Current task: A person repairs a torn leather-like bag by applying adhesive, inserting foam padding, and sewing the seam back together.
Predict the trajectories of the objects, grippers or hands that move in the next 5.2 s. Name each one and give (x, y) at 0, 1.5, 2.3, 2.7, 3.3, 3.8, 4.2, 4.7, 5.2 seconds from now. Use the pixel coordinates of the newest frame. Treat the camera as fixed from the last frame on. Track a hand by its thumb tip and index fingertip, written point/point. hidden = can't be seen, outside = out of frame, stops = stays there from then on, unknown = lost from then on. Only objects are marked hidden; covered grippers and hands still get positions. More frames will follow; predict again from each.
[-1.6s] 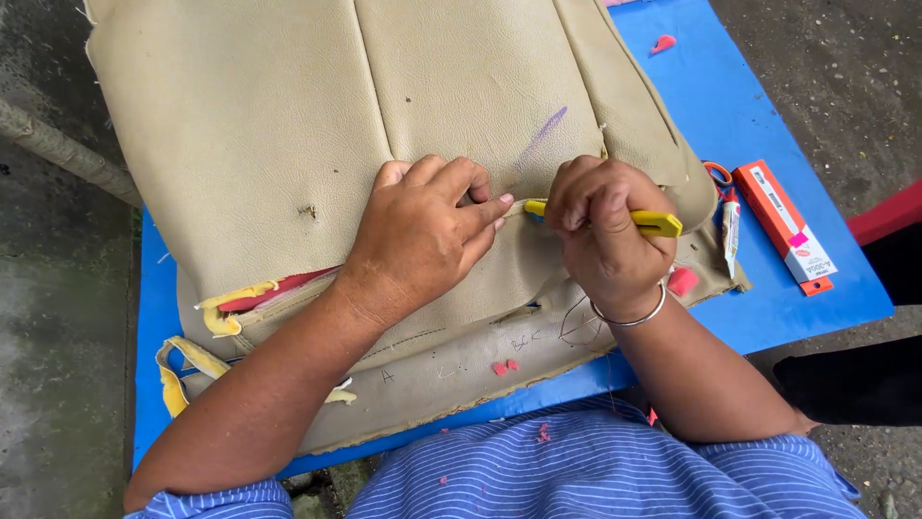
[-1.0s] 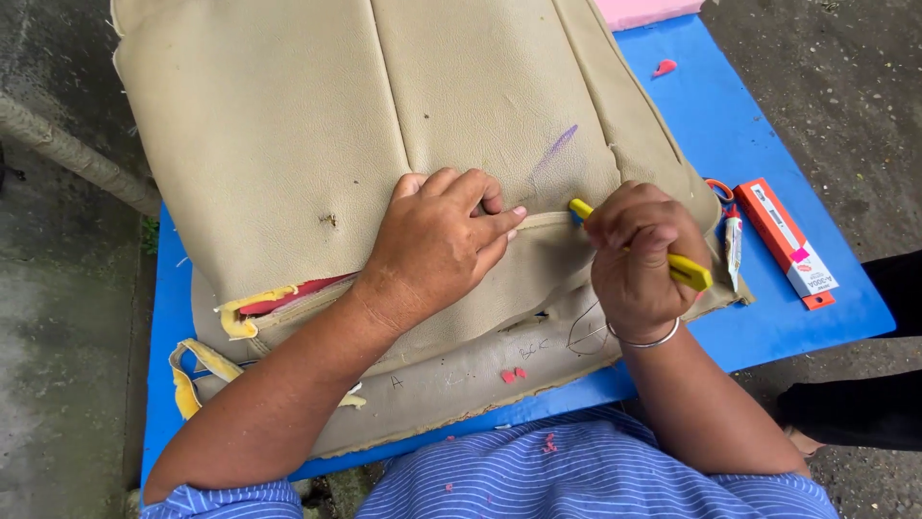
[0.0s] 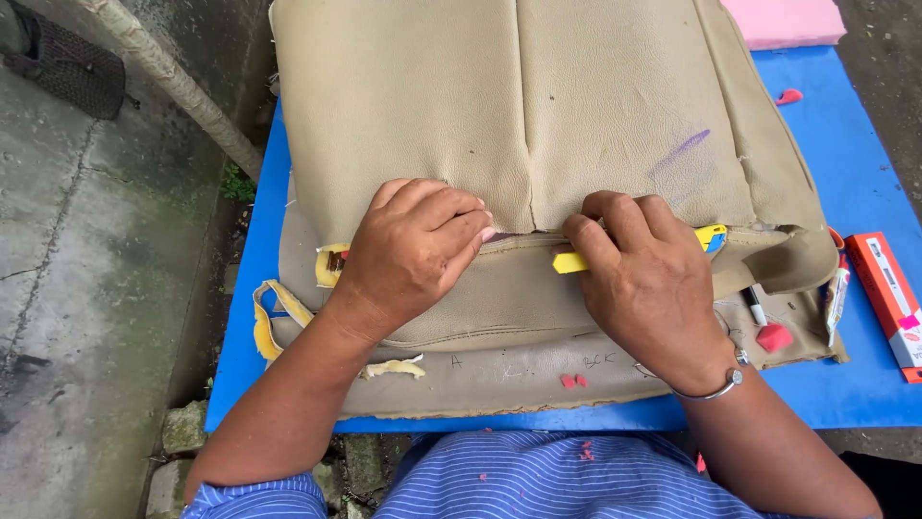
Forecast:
yellow utility knife: (641, 249) (628, 233) (630, 239) (631, 240) (682, 185) (597, 229) (550, 306) (534, 279) (541, 327)
left hand: (483, 224)/(488, 223) (507, 228)/(514, 230) (513, 229)/(528, 217) (516, 241)/(539, 225) (519, 226)/(539, 216) (436, 252)/(452, 229) (430, 237)/(429, 239) (438, 239)/(432, 244) (428, 238)/(430, 235)
right hand: (609, 235)/(579, 230) (589, 217)/(564, 220) (592, 232)/(562, 225) (579, 242)/(563, 231) (651, 186)/(652, 155) (563, 214)/(567, 218) (509, 267)/(533, 276) (499, 255)/(516, 265) (499, 297)/(507, 304)

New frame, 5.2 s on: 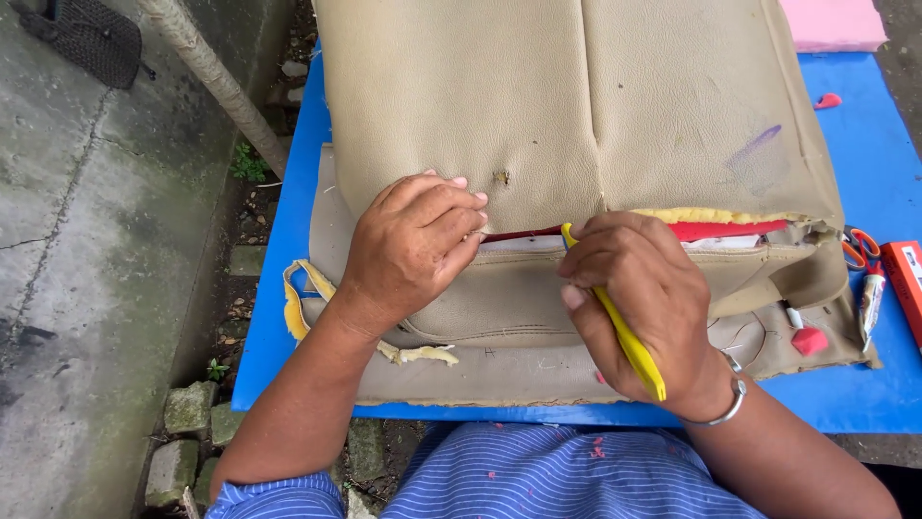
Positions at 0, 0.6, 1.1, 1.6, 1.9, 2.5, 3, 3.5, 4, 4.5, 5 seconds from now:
yellow utility knife: (615, 316) (626, 264) (631, 238) (630, 231) (623, 240) (595, 256) (589, 284) (612, 292) (638, 297) (581, 236) (577, 242)
left hand: (481, 223)/(485, 219) (504, 221)/(512, 220) (503, 212)/(515, 208) (498, 222)/(504, 202) (488, 212)/(500, 211) (494, 215)/(497, 213) (493, 218)/(503, 216) (495, 218)/(497, 221) (491, 216)/(497, 219) (467, 232)/(458, 204) (435, 222)/(438, 224)
right hand: (571, 284)/(578, 291) (588, 233)/(558, 236) (594, 214)/(561, 221) (572, 205)/(547, 206) (562, 212)/(545, 217) (554, 214)/(552, 252) (558, 245)/(564, 266) (578, 250)/(583, 274) (593, 276)/(593, 281) (536, 227)/(504, 206) (522, 232)/(500, 207)

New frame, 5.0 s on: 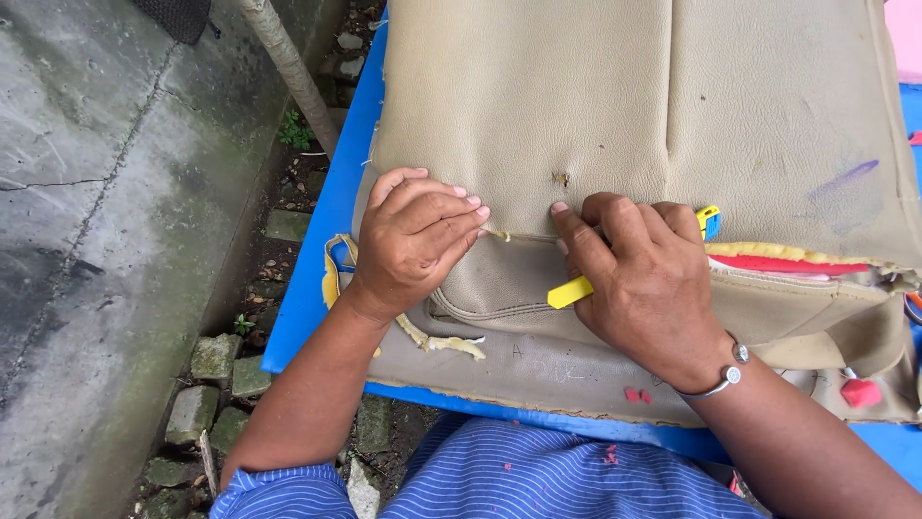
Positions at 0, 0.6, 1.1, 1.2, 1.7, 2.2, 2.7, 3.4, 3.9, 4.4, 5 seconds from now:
yellow utility knife: (634, 258) (550, 268) (555, 284) (553, 279) (599, 279) (514, 276) outside (882, 252) (800, 225) outside outside
beige leather seat cover: (655, 159) (655, 161) (662, 164) (660, 163) (660, 153) (655, 156) (665, 145) (665, 147) (653, 150) (660, 148) (660, 135)
left hand: (486, 217)/(490, 219) (487, 219)/(481, 221) (494, 222)/(489, 224) (488, 223)/(484, 229) (462, 237)/(464, 195) (455, 230)/(453, 214) (489, 244)/(471, 205) (644, 225)/(699, 136) (643, 181)/(675, 173) (707, 253)/(728, 186) (693, 182)/(760, 171)
right hand: (575, 239)/(557, 211) (523, 232)/(532, 253) (529, 258)/(528, 260) (529, 244)/(532, 262) (578, 239)/(578, 260) (489, 247)/(493, 255) outside/(843, 231) (797, 251)/(797, 172) (761, 220)/(765, 219) outside outside

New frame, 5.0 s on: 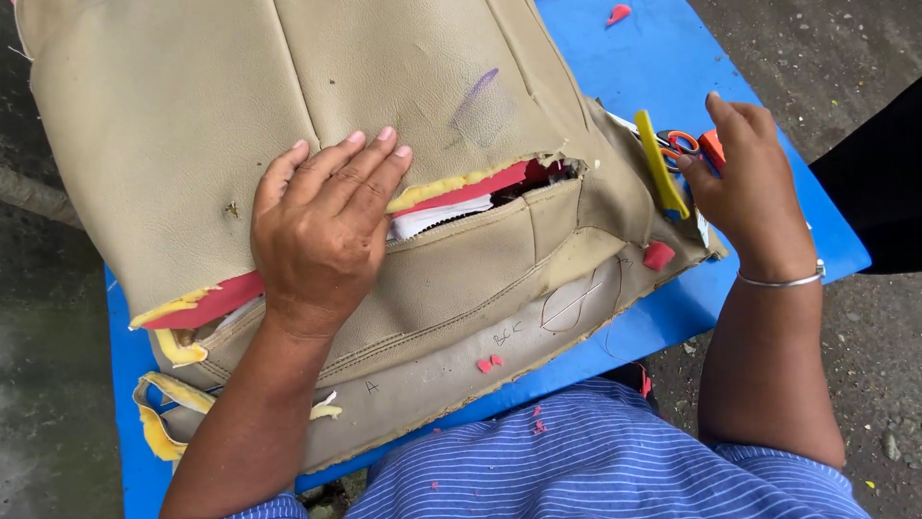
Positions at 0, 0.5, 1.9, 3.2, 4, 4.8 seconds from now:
sewing needle with thread: (575, 303) (565, 315) (413, 119) (425, 131) (521, 67) (742, 16)
left hand: (370, 182)/(405, 148) (381, 194)/(411, 152) (385, 165)/(398, 157) (401, 177)/(428, 176) (211, 184)/(232, 192) (488, 212)/(490, 177)
right hand: (686, 161)/(713, 98) (597, 303)/(588, 305) (430, 105)/(411, 89) (438, 106)/(425, 120) outside (733, 43)/(719, 34)

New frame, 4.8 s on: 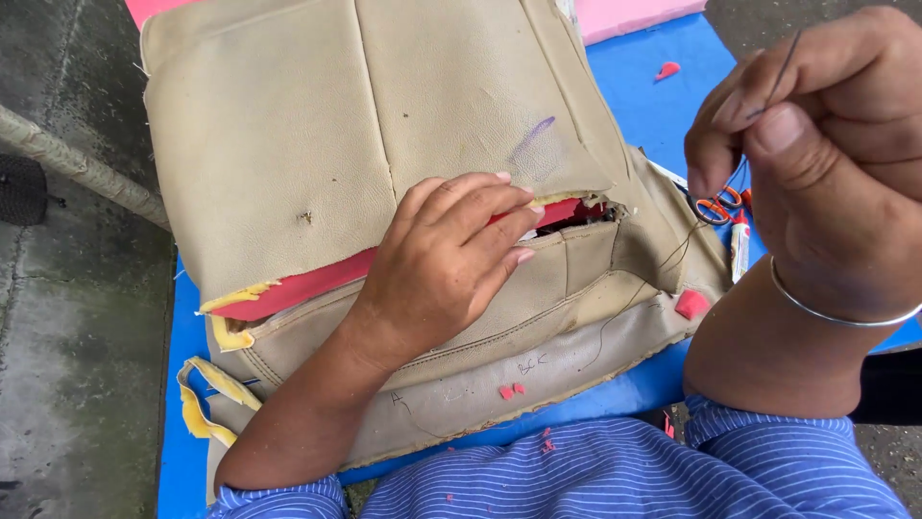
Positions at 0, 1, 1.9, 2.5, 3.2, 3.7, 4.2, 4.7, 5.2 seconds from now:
sewing needle with thread: (771, 94) (576, 216) (597, 229) (602, 203) (604, 169) (624, 196) (591, 203) (582, 216) (589, 211)
left hand: (530, 241)/(535, 211) (539, 208)/(563, 195) (529, 277)/(522, 246) (471, 257)/(507, 219) (525, 221)/(530, 206) (523, 213)/(555, 210) (530, 219)/(552, 226) (537, 218)/(565, 224) (532, 221)/(557, 237)
right hand: (763, 114)/(753, 105) (583, 227)/(592, 220) (591, 236)/(609, 228) (593, 210)/(612, 205) (656, 167)/(619, 170) (682, 142)/(634, 172) (616, 173)/(596, 187) (601, 195)/(597, 210) (621, 179)/(606, 197)

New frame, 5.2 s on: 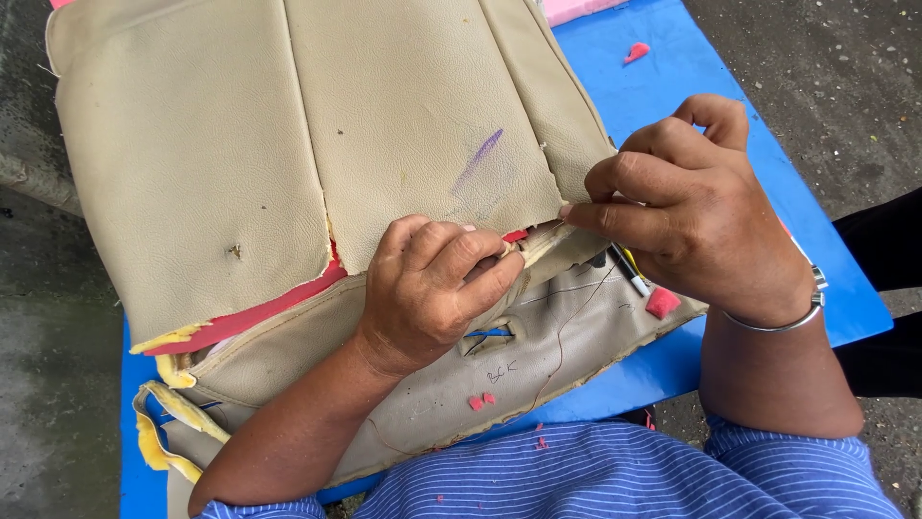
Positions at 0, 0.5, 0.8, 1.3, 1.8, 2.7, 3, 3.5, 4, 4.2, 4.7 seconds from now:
sewing needle with thread: (547, 229) (542, 235) (545, 232) (539, 232) (533, 233) (532, 222) (522, 218) stops
left hand: (486, 242)/(514, 258) (489, 251)/(514, 268) (493, 251)/(512, 268) (493, 250)/(506, 271) (496, 250)/(505, 258) (483, 239)/(496, 250) (487, 251)/(473, 256) (487, 248)/(471, 239) (483, 235)/(478, 243) (481, 234)/(472, 236) (481, 243)/(466, 243)
right hand: (580, 195)/(565, 213) (573, 184)/(562, 216) (570, 187)/(564, 209) (551, 215)/(551, 224) (547, 222)/(548, 227) (569, 200)/(549, 210) (567, 190)/(541, 207) (550, 191)/(536, 206) (529, 211)/(532, 217) (528, 218)/(528, 219) (541, 200)/(543, 204)

